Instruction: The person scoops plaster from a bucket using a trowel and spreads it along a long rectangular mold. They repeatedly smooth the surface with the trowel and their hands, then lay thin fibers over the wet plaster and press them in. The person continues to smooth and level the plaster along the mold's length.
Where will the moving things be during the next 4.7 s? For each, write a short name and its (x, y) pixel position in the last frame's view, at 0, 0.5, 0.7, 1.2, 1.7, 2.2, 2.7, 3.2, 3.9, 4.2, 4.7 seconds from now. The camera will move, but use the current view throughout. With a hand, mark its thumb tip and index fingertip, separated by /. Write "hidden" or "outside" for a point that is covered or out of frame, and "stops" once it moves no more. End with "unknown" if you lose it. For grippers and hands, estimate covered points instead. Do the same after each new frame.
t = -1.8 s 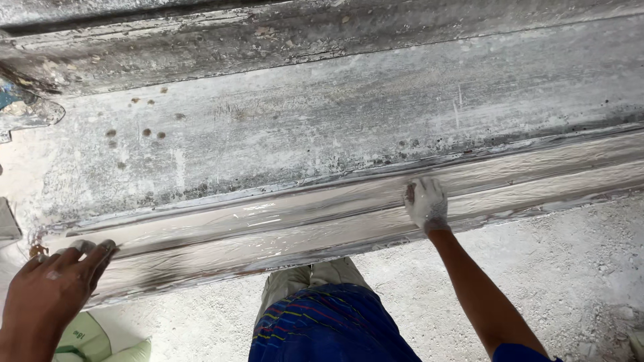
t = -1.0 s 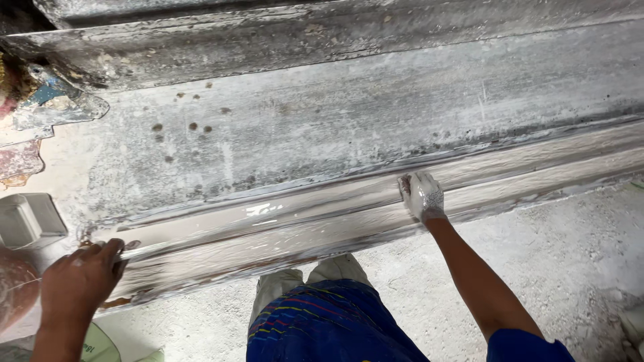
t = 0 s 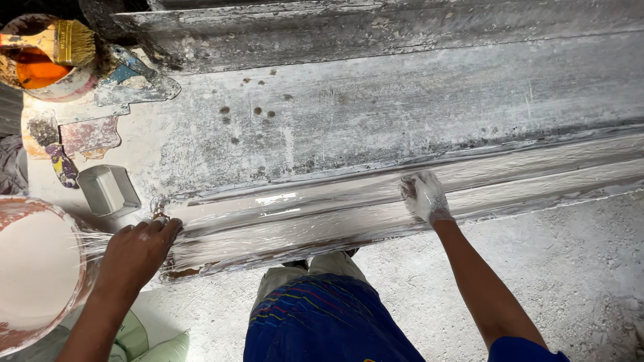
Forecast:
gray plastic plaster scoop: (108, 190) (108, 190) (108, 190) (108, 190) (108, 190) (108, 190) (108, 190) (108, 190) (152, 176) (100, 212) hidden
bunch of thin white fibers: (307, 208) (299, 210) (293, 211) (276, 217) (254, 222) (228, 225) (215, 225) (194, 239) hidden hidden hidden
left hand: (167, 235)/(174, 223) (172, 229)/(173, 217) (182, 239)/(176, 225) (174, 234)/(173, 227) (161, 236)/(159, 225) (171, 239)/(168, 226) (199, 244)/(191, 230) (192, 267)/(171, 259) (157, 216)/(123, 213) (67, 256)/(40, 246) (71, 267)/(41, 252)
right hand: (410, 198)/(414, 177) (379, 189)/(386, 188) (372, 194)/(377, 185) (338, 200)/(341, 189) (305, 206)/(305, 196) (266, 216)/(262, 204) (234, 215)/(229, 206) (155, 194)/(164, 184) (167, 181)/(170, 175) (205, 185)/(206, 187) (268, 185)/(269, 188)

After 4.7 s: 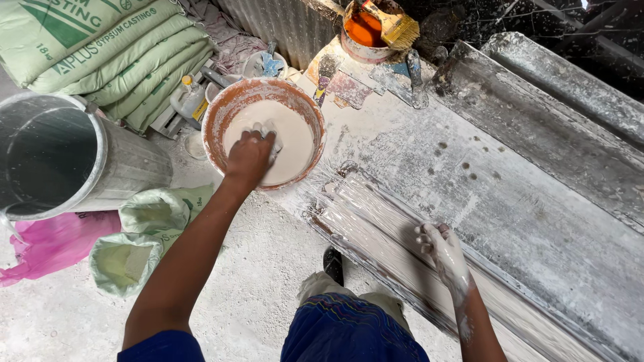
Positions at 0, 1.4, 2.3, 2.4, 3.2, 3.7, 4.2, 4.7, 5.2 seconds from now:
gray plastic plaster scoop: hidden (339, 150) (338, 182) (345, 185) (478, 284) outside outside outside outside
left hand: (271, 156)/(268, 133) (312, 150)/(322, 151) (321, 183)/(322, 169) (328, 187)/(330, 172) (478, 289)/(484, 273) outside outside outside outside
right hand: (428, 224)/(424, 225) (483, 313)/(473, 312) outside/(468, 356) outside/(470, 360) outside outside outside outside outside

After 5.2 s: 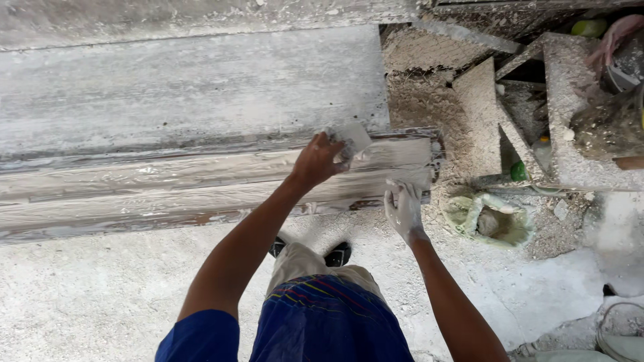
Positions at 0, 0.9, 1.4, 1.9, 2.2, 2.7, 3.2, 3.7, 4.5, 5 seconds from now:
gray plastic plaster scoop: (351, 142) (370, 147) (220, 172) (99, 196) outside outside outside outside outside outside
left hand: (348, 167)/(345, 143) (379, 163)/(363, 139) (230, 189)/(206, 173) (121, 201)/(94, 187) outside outside outside outside outside outside
right hand: (388, 192)/(390, 181) (436, 172)/(442, 157) (334, 183)/(328, 171) (196, 193)/(189, 181) (97, 170)/(91, 162) outside outside outside outside outside

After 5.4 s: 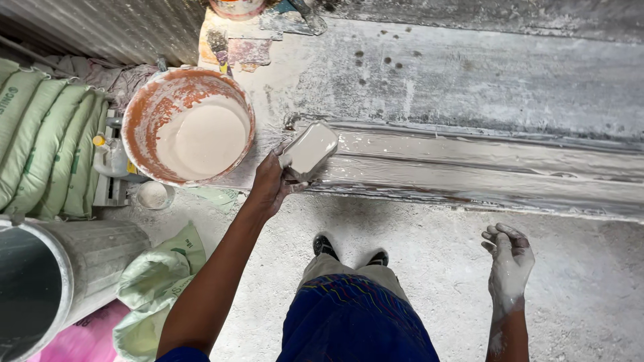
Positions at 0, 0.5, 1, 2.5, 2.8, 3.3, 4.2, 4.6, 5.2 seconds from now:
gray plastic plaster scoop: (310, 150) (298, 164) (333, 164) outside outside outside outside outside outside
left hand: (286, 154)/(292, 144) (279, 170)/(278, 157) (318, 171)/(314, 153) outside outside outside outside outside outside
right hand: (502, 233)/(500, 226) (507, 238)/(506, 232) (515, 255)/(513, 249) outside outside outside outside outside outside

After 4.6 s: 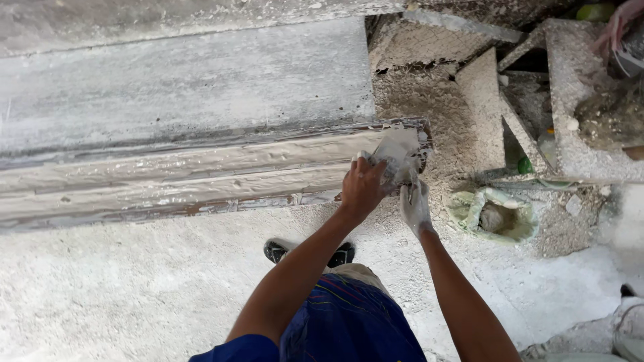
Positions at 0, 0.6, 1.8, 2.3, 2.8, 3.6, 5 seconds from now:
gray plastic plaster scoop: (395, 153) (268, 181) outside outside outside outside outside
left hand: (396, 187)/(386, 163) (281, 197)/(263, 182) outside outside outside outside outside
right hand: (404, 185)/(414, 169) (421, 180)/(446, 159) (119, 199)/(121, 192) outside outside outside outside

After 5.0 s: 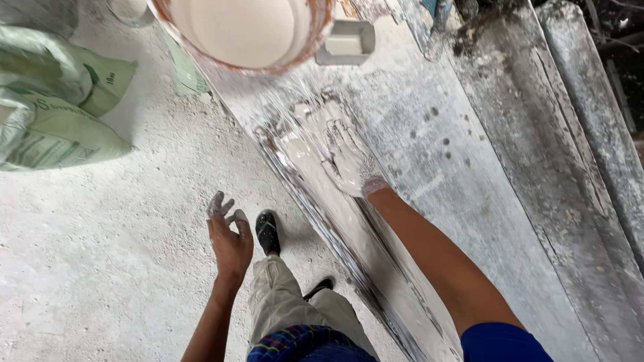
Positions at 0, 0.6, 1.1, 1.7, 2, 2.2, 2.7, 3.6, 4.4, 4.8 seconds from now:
left hand: (238, 214)/(221, 195) outside/(293, 354) outside outside outside outside outside outside outside outside
right hand: (326, 163)/(335, 148) (397, 315)/(398, 285) outside outside outside outside outside outside outside outside

